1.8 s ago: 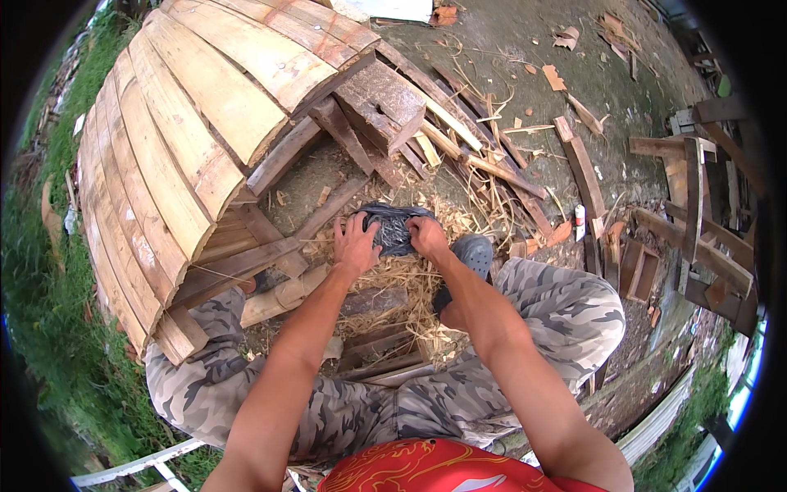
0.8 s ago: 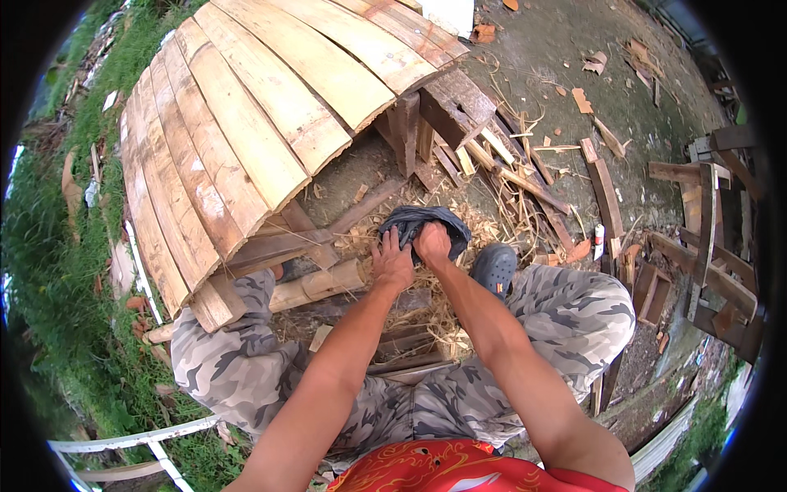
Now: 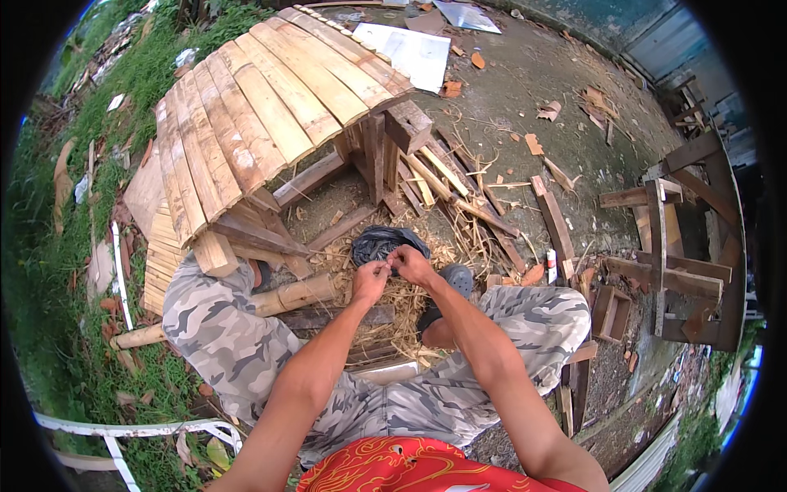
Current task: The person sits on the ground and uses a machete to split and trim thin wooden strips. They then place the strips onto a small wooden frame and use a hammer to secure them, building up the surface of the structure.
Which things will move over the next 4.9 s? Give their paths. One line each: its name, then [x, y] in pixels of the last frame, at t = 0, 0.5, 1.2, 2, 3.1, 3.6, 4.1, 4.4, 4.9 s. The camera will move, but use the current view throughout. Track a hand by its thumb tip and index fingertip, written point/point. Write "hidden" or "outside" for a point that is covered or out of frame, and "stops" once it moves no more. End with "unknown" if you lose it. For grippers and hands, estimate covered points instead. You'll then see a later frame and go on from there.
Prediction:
claw hammer with wooden handle: [484, 216] [479, 217] [505, 196] [542, 168] [498, 136] [481, 121] [464, 117] [468, 120] [467, 124]
pale bamboo strip with dark streak: [282, 82] [282, 82] [282, 82] [282, 82] [273, 80] [270, 77] [265, 66] stops
pale bamboo strip with node: [258, 98] [258, 98] [258, 98] [242, 112] [252, 89] [249, 92] [245, 81] stops
small metal nail: [387, 263] hidden hidden hidden hidden hidden hidden hidden [329, 107]
left hand: [387, 265]/[388, 268] [372, 280]/[370, 281] [274, 217]/[269, 206] [261, 214]/[266, 200] [328, 194]/[325, 187] [322, 185]/[326, 176] [329, 109]/[331, 98] [329, 106]/[329, 101] [330, 108]/[325, 102]
right hand: [388, 263]/[390, 260] [473, 215]/[474, 207] [499, 197]/[508, 197] [537, 173]/[547, 180] [496, 146]/[506, 152] [477, 136]/[486, 142] [463, 130]/[473, 136] stops

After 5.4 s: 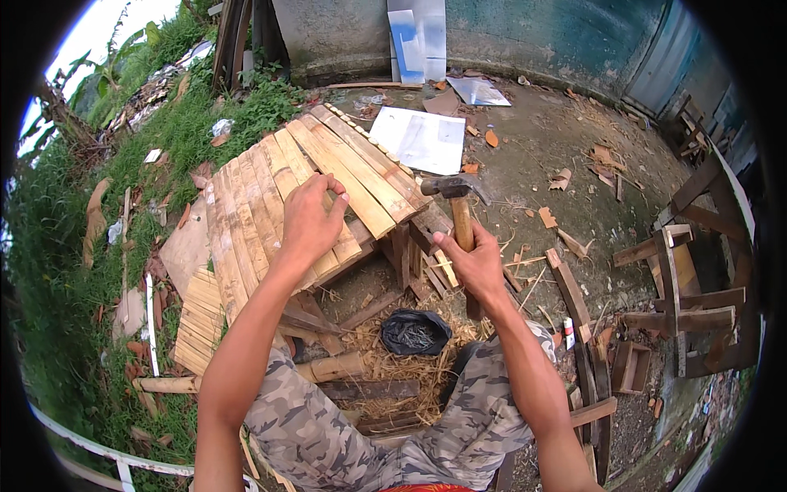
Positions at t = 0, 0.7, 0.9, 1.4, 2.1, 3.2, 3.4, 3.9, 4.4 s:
claw hammer with wooden handle: [464, 230] [420, 230] [420, 229] [421, 230] [413, 230] [449, 226] [448, 217] [434, 186] [441, 196]
left hand: [343, 194]/[334, 188] [339, 196]/[332, 191] [339, 197]/[331, 193] [341, 200]/[333, 196] [351, 208]/[341, 205] [362, 214]/[353, 212] [365, 209]/[357, 208] [366, 199]/[359, 199] [370, 206]/[366, 204]
right hand: [437, 236]/[453, 243] [387, 228]/[394, 232] [386, 228]/[394, 232] [387, 225]/[396, 234] [377, 236]/[390, 239] [415, 227]/[426, 233] [418, 218]/[429, 218] [415, 202]/[424, 198] [413, 202]/[425, 205]

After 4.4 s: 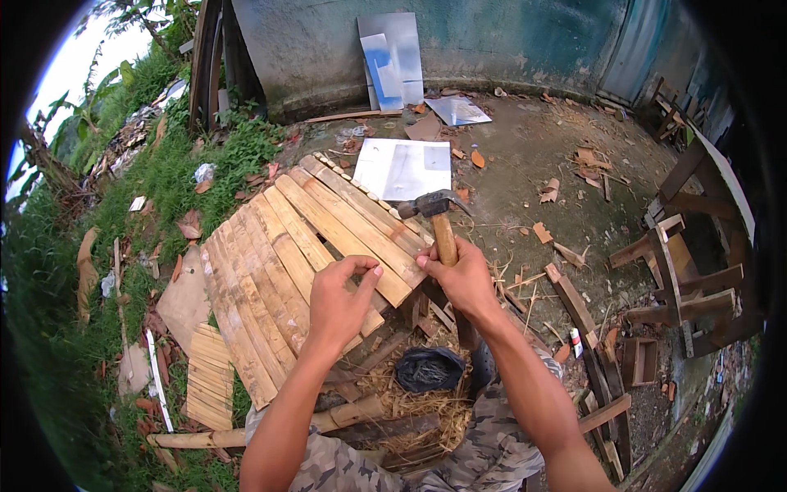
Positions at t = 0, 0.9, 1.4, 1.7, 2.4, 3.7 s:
claw hammer with wooden handle: [448, 250] [428, 305] [437, 304] [435, 303] stops
small metal nail: [378, 268] [381, 290] [383, 284] [379, 277] [384, 275] [387, 273]
left hand: [378, 272]/[373, 268] [378, 292]/[375, 288] [380, 287]/[378, 283] [378, 280]/[376, 276] [383, 280]/[378, 273] [384, 278]/[382, 271]
right hand: [420, 260]/[432, 260] [394, 316]/[417, 322] [402, 306]/[420, 309] [399, 303]/[418, 305] stops

